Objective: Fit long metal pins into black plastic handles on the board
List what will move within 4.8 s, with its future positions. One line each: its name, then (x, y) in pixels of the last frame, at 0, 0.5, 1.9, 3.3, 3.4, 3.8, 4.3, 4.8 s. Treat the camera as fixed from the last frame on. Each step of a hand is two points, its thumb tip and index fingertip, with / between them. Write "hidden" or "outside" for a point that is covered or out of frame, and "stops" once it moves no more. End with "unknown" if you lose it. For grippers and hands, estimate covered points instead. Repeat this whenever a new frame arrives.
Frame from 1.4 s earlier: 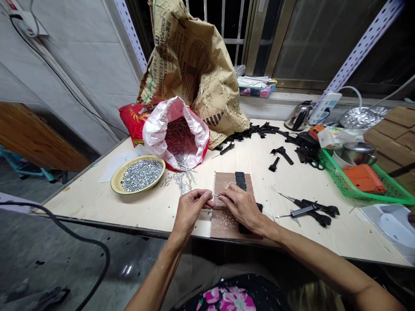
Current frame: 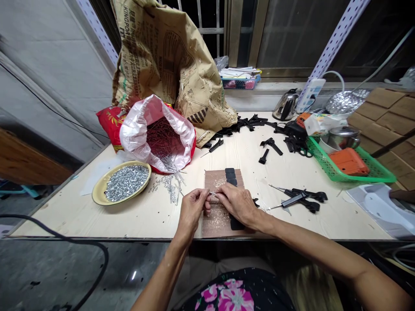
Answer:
long metal pin: (213, 194) (217, 194) (240, 204) hidden hidden hidden (221, 154) (216, 181)
left hand: (211, 189)/(211, 199) (216, 189)/(215, 199) (221, 197)/(222, 188) (221, 203)/(221, 191) (220, 204)/(221, 191) (218, 206)/(219, 191) (164, 206)/(168, 203) (174, 206)/(176, 208)
right hand: (218, 194)/(219, 195) (223, 196)/(221, 196) (244, 193)/(246, 196) (257, 177)/(255, 175) (237, 164)/(236, 166) (206, 153)/(207, 155) (227, 157)/(224, 155) (226, 185)/(220, 182)

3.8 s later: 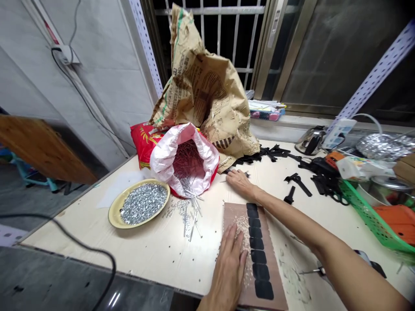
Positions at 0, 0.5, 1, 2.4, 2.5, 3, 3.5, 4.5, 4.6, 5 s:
long metal pin: hidden (249, 188) (246, 223) (220, 240) (221, 239) (226, 240) (231, 242) (266, 232) (265, 225) (267, 231)
left hand: (243, 254)/(245, 233) (182, 240)/(185, 236) (191, 240)/(192, 243) (217, 244)/(216, 241) (218, 243)/(217, 240) (221, 241)/(220, 236) (227, 242)/(226, 237) (251, 241)/(245, 224) (250, 241)/(245, 224) (248, 239)/(243, 224)
right hand: (229, 181)/(229, 182) (256, 193)/(252, 189) (259, 232)/(251, 225) (231, 247)/(225, 241) (232, 247)/(227, 241) (236, 247)/(235, 246) (240, 248)/(238, 246) (272, 234)/(268, 231) (275, 226)/(271, 225) (275, 238)/(272, 235)

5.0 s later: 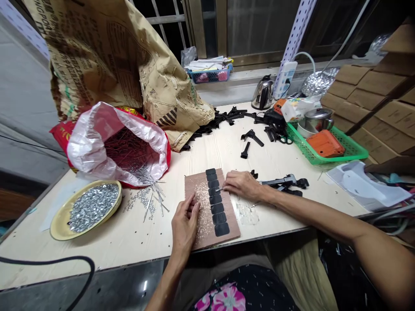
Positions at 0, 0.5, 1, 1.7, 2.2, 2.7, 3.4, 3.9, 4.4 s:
long metal pin: (219, 190) (224, 224) (222, 194) (224, 227) hidden hidden hidden hidden hidden
bunch of black plastic handles: (245, 150) (245, 150) (245, 150) (245, 150) (245, 150) (228, 151) (209, 160) (208, 160) (202, 150)
black plastic handle: (255, 137) (255, 137) (255, 137) (255, 137) (255, 137) (255, 137) (243, 130) (234, 125) (206, 146)
right hand: (225, 194)/(225, 192) (227, 206)/(230, 208) (228, 199)/(230, 200) (231, 222)/(233, 221) (258, 172)/(255, 171) (231, 155)/(231, 155) (252, 133)/(246, 125) (243, 124)/(237, 123) (218, 132)/(217, 132)

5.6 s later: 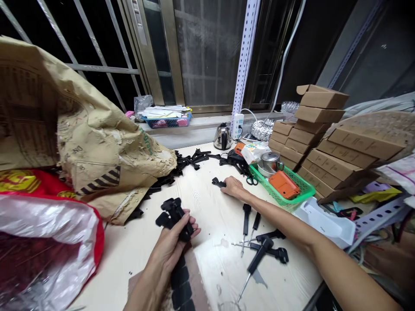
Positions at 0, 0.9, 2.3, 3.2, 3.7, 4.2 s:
bunch of black plastic handles: (175, 218) outside hidden outside hidden hidden
black plastic handle: (220, 183) (124, 297) hidden hidden hidden hidden
left hand: (190, 216)/(188, 212) (127, 303)/(131, 285) outside outside outside outside
right hand: (222, 190)/(224, 188) (135, 298)/(139, 283) unknown

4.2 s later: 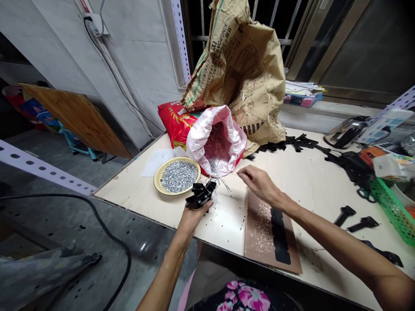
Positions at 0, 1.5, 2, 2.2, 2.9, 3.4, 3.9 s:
bunch of black plastic handles: (201, 194) (204, 194) (207, 197) (206, 197) (204, 191) (216, 189) (218, 183)
long metal pin: (232, 174) (218, 180) hidden hidden hidden hidden hidden
left hand: (213, 202)/(210, 197) (219, 202)/(214, 194) (221, 205)/(216, 196) (221, 204)/(216, 195) (219, 199)/(214, 191) (228, 196)/(224, 190) (230, 189)/(225, 182)
right hand: (239, 177)/(237, 180) (228, 175)/(226, 174) (214, 191)/(215, 189) (212, 196)/(208, 194) (230, 176)/(229, 177) (219, 175)/(218, 169) (223, 174)/(222, 164)

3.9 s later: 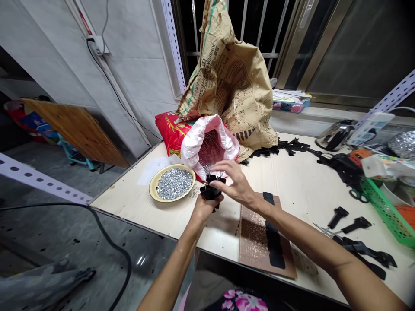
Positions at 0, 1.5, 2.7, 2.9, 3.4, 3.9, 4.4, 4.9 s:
bunch of black plastic handles: (211, 188) (234, 173) (223, 172) (224, 171) (223, 174) (213, 177) (214, 169) (218, 174)
left hand: (223, 194)/(218, 188) (238, 180)/(234, 176) (228, 176)/(225, 171) (230, 176)/(226, 164) (229, 173)/(225, 165) (226, 174)/(220, 168) (223, 176)/(218, 168) (227, 175)/(223, 167)
right hand: (214, 180)/(213, 170) (237, 169)/(235, 162) (227, 169)/(227, 164) (229, 167)/(227, 164) (230, 166)/(227, 163) (231, 163)/(236, 153) (218, 174)/(219, 157) (225, 169)/(218, 162)

